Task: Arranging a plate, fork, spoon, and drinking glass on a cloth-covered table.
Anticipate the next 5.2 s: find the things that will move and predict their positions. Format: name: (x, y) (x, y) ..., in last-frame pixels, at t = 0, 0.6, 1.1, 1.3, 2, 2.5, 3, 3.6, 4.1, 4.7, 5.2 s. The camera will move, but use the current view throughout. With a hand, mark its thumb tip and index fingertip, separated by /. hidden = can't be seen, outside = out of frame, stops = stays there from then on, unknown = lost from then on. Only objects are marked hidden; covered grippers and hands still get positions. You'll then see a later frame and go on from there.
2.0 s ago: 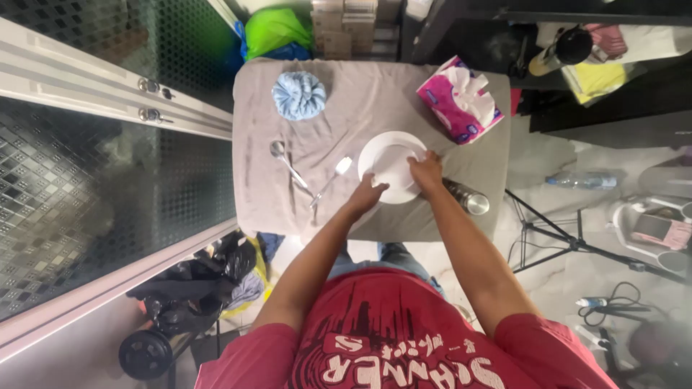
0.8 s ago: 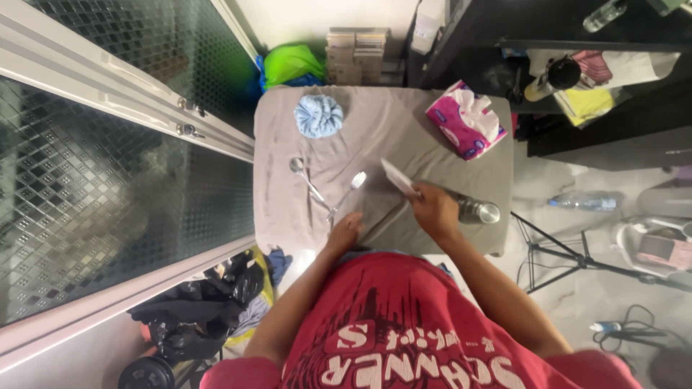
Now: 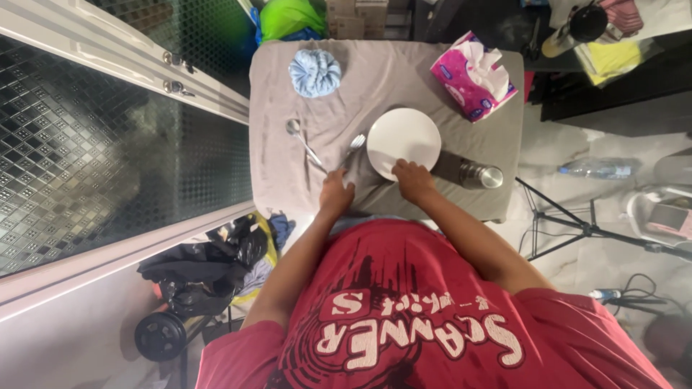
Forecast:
metal fork: (346, 156) (339, 149) (339, 153) (357, 163) (407, 157) (405, 163) (406, 163) (405, 153) stops
metal spoon: (307, 148) (307, 148) (307, 148) (307, 148) (294, 135) (296, 139) (340, 160) (385, 156) stops
stainless steel drinking cup: (480, 175) (480, 175) (480, 175) (480, 175) (480, 175) (480, 175) (480, 175) (480, 175) (471, 172) (471, 167) (398, 153)
left hand: (353, 184)/(346, 167) (331, 164)/(330, 156) (336, 170)/(334, 164) (360, 169)/(356, 165) (316, 148)/(307, 146) (313, 158)/(304, 158) (349, 185)/(346, 181) (374, 178)/(374, 176) (377, 175)/(377, 164) (361, 179)/(364, 174) (391, 168)/(394, 167)
right hand: (403, 180)/(395, 173) (406, 194)/(408, 184) (375, 187)/(374, 177) (367, 185)/(366, 179) (407, 177)/(406, 171) (408, 186)/(413, 179) (409, 181)/(408, 184) (413, 180)/(410, 179) (459, 175)/(466, 167) (471, 170)/(488, 153) (399, 167)/(421, 146)

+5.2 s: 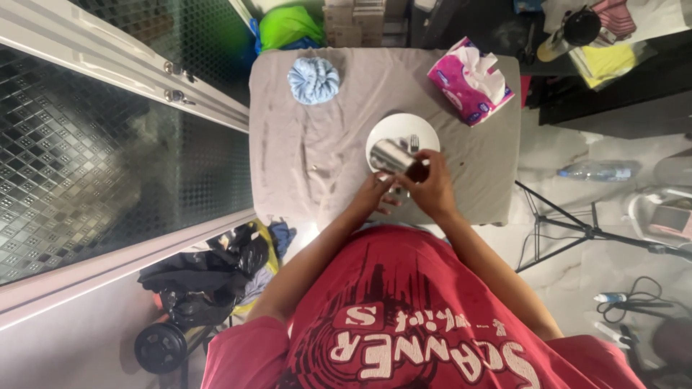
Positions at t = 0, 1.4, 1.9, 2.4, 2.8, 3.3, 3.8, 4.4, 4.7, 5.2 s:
white round plate: (402, 146) (402, 146) (402, 146) (402, 146) (402, 146) (402, 146) (396, 158) (384, 161) stops
metal fork: (414, 147) (414, 147) (414, 147) (414, 147) (414, 147) (414, 147) (414, 147) (414, 147) (393, 173) (387, 186)
metal spoon: (386, 166) (386, 166) (386, 166) (386, 166) (386, 166) (386, 166) (386, 166) (386, 166) (380, 174) (378, 184)
stainless steel drinking cup: (398, 161) (332, 156) stops
left hand: (391, 176)/(394, 175) (307, 157)/(326, 171) (301, 168)/(300, 166) (300, 169)/(297, 168) (261, 166)/(240, 159) (343, 197)/(343, 187) (371, 203)/(366, 176) (374, 205)/(373, 188) (379, 205)/(379, 188) (368, 198)/(368, 179)
right hand: (399, 176)/(420, 155) (394, 201)/(395, 188) (390, 199)/(391, 186) (393, 199)/(394, 187) (411, 193)/(418, 182) (413, 183)/(427, 172) (414, 189)/(420, 180) (404, 194)/(414, 178) (390, 203)/(392, 178) (396, 202)/(398, 184)

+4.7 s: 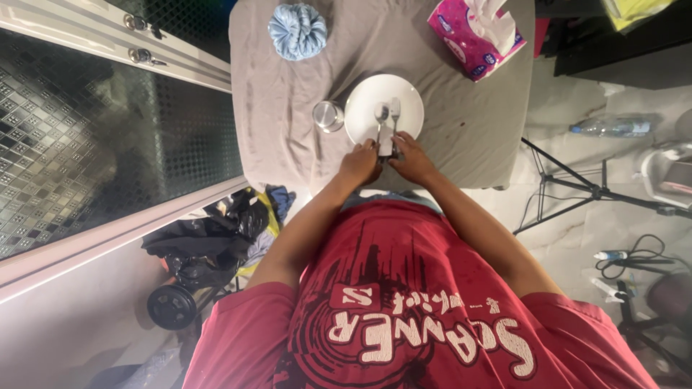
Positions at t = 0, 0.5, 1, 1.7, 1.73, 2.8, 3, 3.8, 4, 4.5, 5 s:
metal spoon: (379, 130) (380, 134) (380, 134) (380, 134) (380, 134) (380, 134) (380, 134) (380, 134) (380, 134) (394, 125) (399, 122)
stainless steel drinking cup: (328, 116) (328, 116) (329, 112) (384, 114) (388, 115) (448, 113) (448, 113) (455, 110) stops
left hand: (378, 165)/(378, 146) (366, 156)/(366, 137) (338, 130)/(325, 95) (358, 116)/(350, 103) (362, 117)/(354, 104) (387, 149)/(391, 141) (386, 150)/(389, 142) (383, 146)/(384, 139) (383, 142)/(387, 138) (387, 141)/(385, 136) (397, 141)/(396, 143)
right hand: (390, 162)/(392, 136) (397, 161)/(399, 141) (397, 151)/(395, 141) (402, 141)/(426, 98) (404, 140)/(427, 97) (436, 128)/(464, 96) (438, 127)/(465, 95) (447, 125)/(480, 100) (447, 132)/(447, 125) (394, 147)/(395, 130) (394, 142)/(389, 133)

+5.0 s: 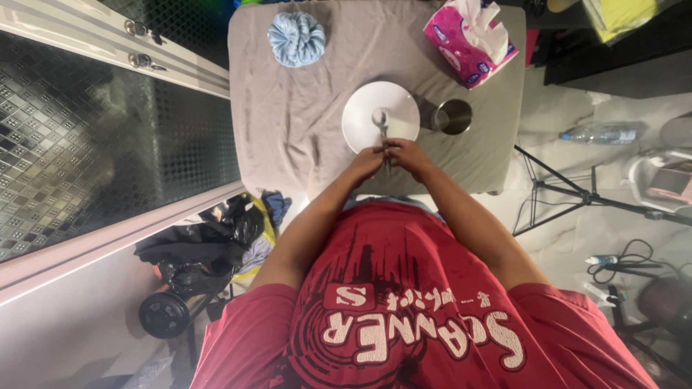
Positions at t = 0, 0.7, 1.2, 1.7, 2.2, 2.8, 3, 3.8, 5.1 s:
metal fork: (386, 138) (422, 134) (454, 133) (448, 127) hidden hidden hidden hidden hidden
metal spoon: (382, 133) (429, 130) (468, 132) (459, 128) hidden hidden hidden hidden hidden
left hand: (389, 150)/(389, 152) (401, 140)/(411, 137) (413, 144)/(422, 147) (397, 148)/(405, 151) (387, 159)/(390, 157) (371, 170)/(373, 166) (373, 173)/(374, 168) (374, 174)/(375, 169) (360, 156)/(362, 149)
right hand: (386, 151)/(381, 142) (418, 147)/(415, 134) (452, 133)/(449, 126) (450, 131)/(446, 123) (454, 136)/(443, 133) (393, 176)/(392, 168) (391, 183)/(390, 175) (392, 185)/(391, 176) (396, 184)/(396, 168)

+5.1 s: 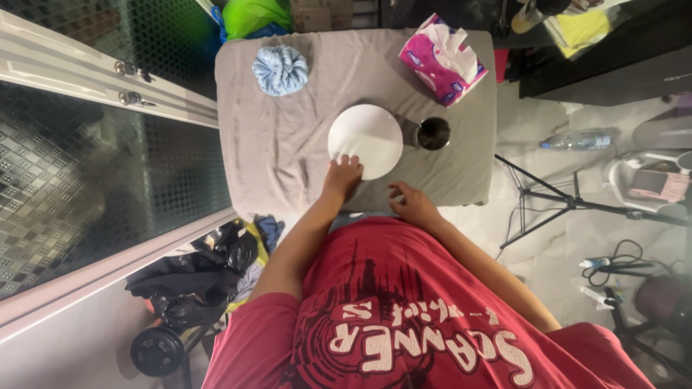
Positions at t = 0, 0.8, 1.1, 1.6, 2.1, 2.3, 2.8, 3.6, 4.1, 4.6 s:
metal fork: hidden hidden hidden hidden hidden hidden hidden (448, 137) (382, 160) (323, 163)
metal spoon: hidden hidden hidden hidden hidden hidden hidden (447, 136) (378, 156) (320, 157)
left hand: (354, 176)/(355, 169) (350, 150)/(359, 140) (333, 138)/(334, 135) (341, 162)/(343, 157) (352, 167)/(350, 160) (350, 166)/(351, 162) (381, 169)/(384, 158) (386, 169)/(392, 169) (381, 158)/(391, 160) (326, 163)/(319, 154)
right hand: (390, 202)/(390, 186) (393, 198)/(400, 171) (395, 188)/(399, 172) (403, 176)/(401, 166) (402, 175)/(405, 163) (402, 183)/(401, 173) (415, 147)/(434, 115) (440, 133)/(444, 128) (394, 190)/(386, 179) (388, 201)/(382, 186)

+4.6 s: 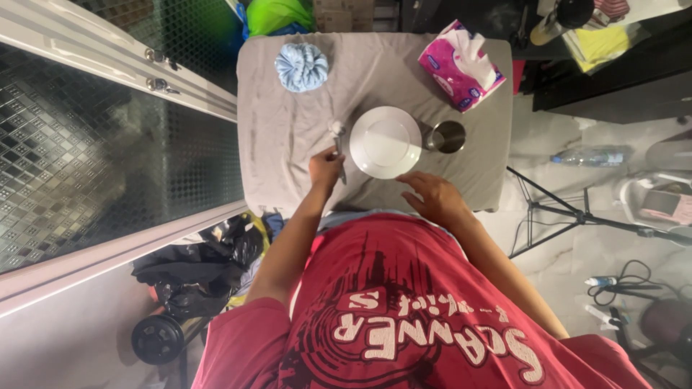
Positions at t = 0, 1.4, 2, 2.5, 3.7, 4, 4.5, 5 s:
stainless steel drinking cup: (446, 137) (446, 137) (446, 137) (446, 137) (446, 137) (446, 137) (435, 135) (430, 145)
left hand: (344, 155)/(337, 146) (339, 153)/(334, 139) (382, 190)/(387, 181) (389, 197)/(393, 186) (385, 201)/(399, 196) (387, 197)/(396, 188) (382, 182)/(390, 171) (385, 187)/(390, 163)
right hand: (405, 194)/(400, 179) (403, 202)/(400, 187) (400, 203)/(397, 187) (399, 203)/(398, 185) (389, 196)/(387, 174) (396, 191)/(397, 185) (423, 158)/(455, 113) (415, 161)/(447, 116)

